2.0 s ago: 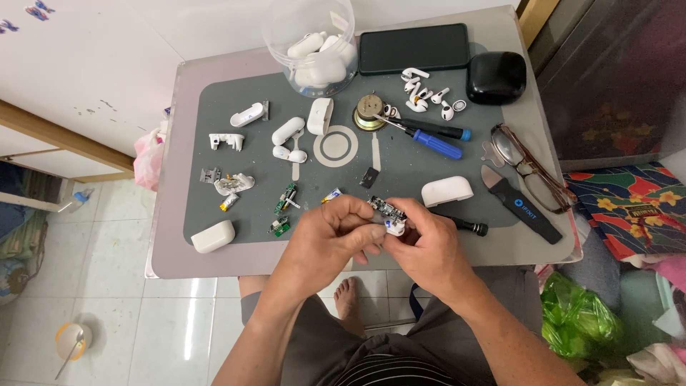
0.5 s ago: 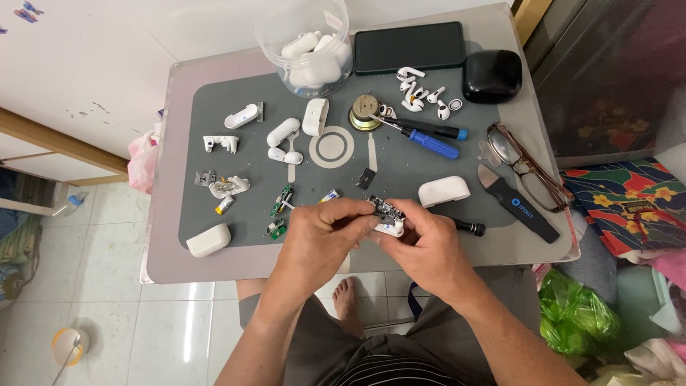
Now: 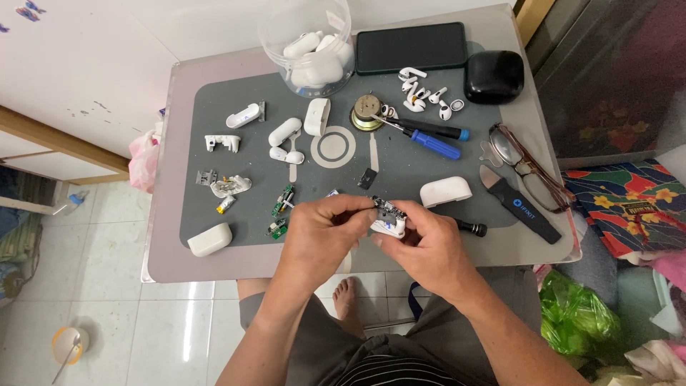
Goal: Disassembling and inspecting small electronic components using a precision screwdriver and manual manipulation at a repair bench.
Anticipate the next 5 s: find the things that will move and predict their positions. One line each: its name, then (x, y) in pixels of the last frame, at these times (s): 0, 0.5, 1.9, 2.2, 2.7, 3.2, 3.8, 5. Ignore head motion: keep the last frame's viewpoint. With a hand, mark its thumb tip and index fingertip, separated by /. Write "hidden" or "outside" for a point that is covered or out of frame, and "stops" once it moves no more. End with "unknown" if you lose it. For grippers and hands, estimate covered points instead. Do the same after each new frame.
white earbud case insert with circuit board: (389, 218) (387, 217) (393, 204) (396, 202) (392, 200) (391, 204) (388, 212) (381, 225)
small silver and yellow battery: (332, 194) (332, 194) (332, 194) (333, 196) (377, 205) (388, 209) (390, 211) (378, 229)
left hand: (370, 213)/(375, 204) (375, 212)/(370, 199) (273, 205)/(271, 192) (328, 207)/(331, 186) (370, 213)/(369, 208) (381, 208)/(374, 203) (382, 215)/(367, 182) (385, 243)/(382, 215)
right hand: (381, 237)/(382, 211) (381, 237)/(383, 209) (395, 226)/(397, 202) (394, 223)/(397, 199) (392, 221)/(395, 196) (390, 225)/(391, 197) (391, 230)/(386, 207) (394, 238)/(388, 210)

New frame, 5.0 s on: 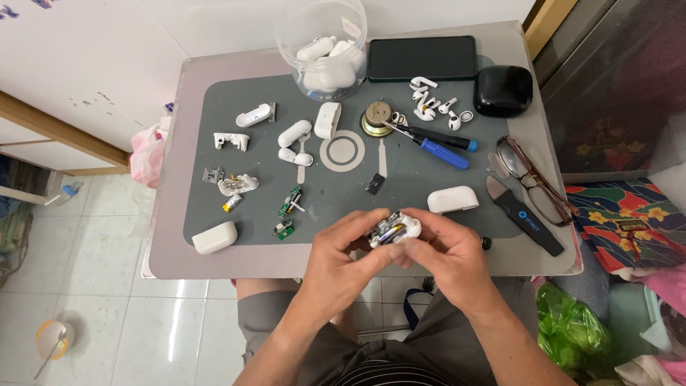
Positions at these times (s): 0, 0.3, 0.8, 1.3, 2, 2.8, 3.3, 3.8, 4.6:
white earbud case insert with circuit board: (393, 229) (397, 225) (407, 226) (564, 220) (522, 227) (441, 219) (442, 235) (413, 206) (455, 203)
small silver and yellow battery: (390, 233) (395, 229) (406, 229) (568, 217) (524, 224) (441, 216) hidden hidden hidden
white earbud case outer shell: (452, 199) (452, 199) (452, 199) (455, 199) (439, 182) (342, 216) (357, 212) stops
left hand: (399, 247)/(396, 219) (396, 246)/(389, 210) (397, 245)/(390, 209) (443, 198)/(434, 172) (424, 190)/(443, 165) (349, 229)/(362, 224) (420, 238)/(463, 219) (415, 210)/(422, 188) (368, 185)/(373, 167)
right hand: (404, 243)/(399, 215) (409, 238)/(402, 208) (415, 240)/(420, 208) (582, 232)/(579, 197) (534, 237)/(538, 205) (454, 226)/(453, 195) (454, 219)/(425, 198) (453, 216)/(410, 201) (460, 222)/(458, 192)

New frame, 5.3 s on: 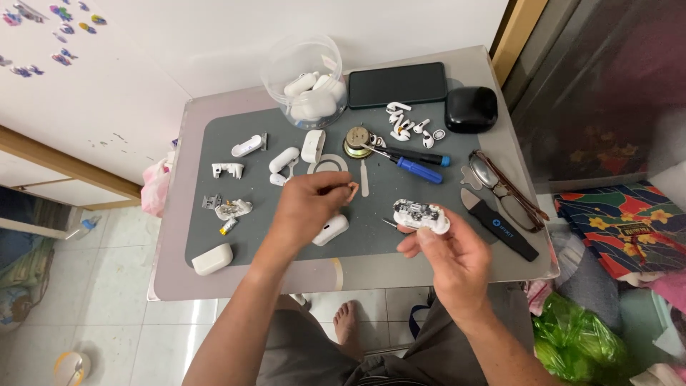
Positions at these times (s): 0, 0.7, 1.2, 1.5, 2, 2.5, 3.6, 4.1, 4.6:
white earbud case insert with circuit board: (420, 217) (392, 222) (401, 229) (395, 234) (391, 232) (396, 229) (385, 232) (384, 235) (382, 238)
white earbud case outer shell: (331, 229) (331, 229) (331, 229) (331, 229) (331, 229) (331, 229) (350, 214) (368, 215) (370, 217)
small black and copper foil strip: (352, 192) (376, 228) (390, 232) (394, 236) (392, 233) (397, 231) (385, 233) stops
left hand: (344, 193)/(348, 180) (367, 229)/(383, 221) (393, 234)/(397, 225) (392, 239)/(394, 222) (384, 237)/(384, 217) (334, 212)/(332, 193) (340, 237)/(341, 199) (361, 230)/(364, 194) (365, 231)/(368, 198)
right hand: (424, 234)/(424, 208) (389, 238)/(382, 223) (392, 245)/(381, 232) (389, 251)/(383, 237) (392, 242)/(384, 231) (399, 237)/(392, 227) (386, 240)/(380, 230) stops

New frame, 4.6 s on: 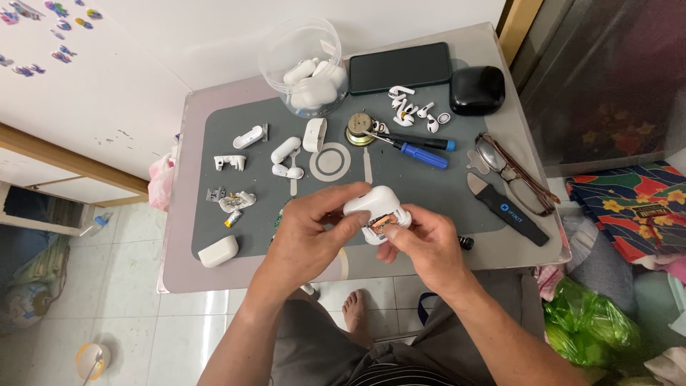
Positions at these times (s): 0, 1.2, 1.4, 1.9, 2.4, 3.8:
white earbud case outer shell: (372, 204) (384, 218) (386, 220) (368, 234) (364, 235) (358, 218)
left hand: (368, 219)/(370, 185) (375, 230)/(380, 197) (388, 251)/(383, 201) (367, 259)/(368, 211) (360, 253)/(360, 211) (352, 226)/(353, 219)
right hand: (387, 230)/(380, 221) (388, 233)/(380, 230) (393, 230)/(384, 226) (380, 254)/(373, 193) (378, 244)/(366, 210) (364, 231)/(364, 219)

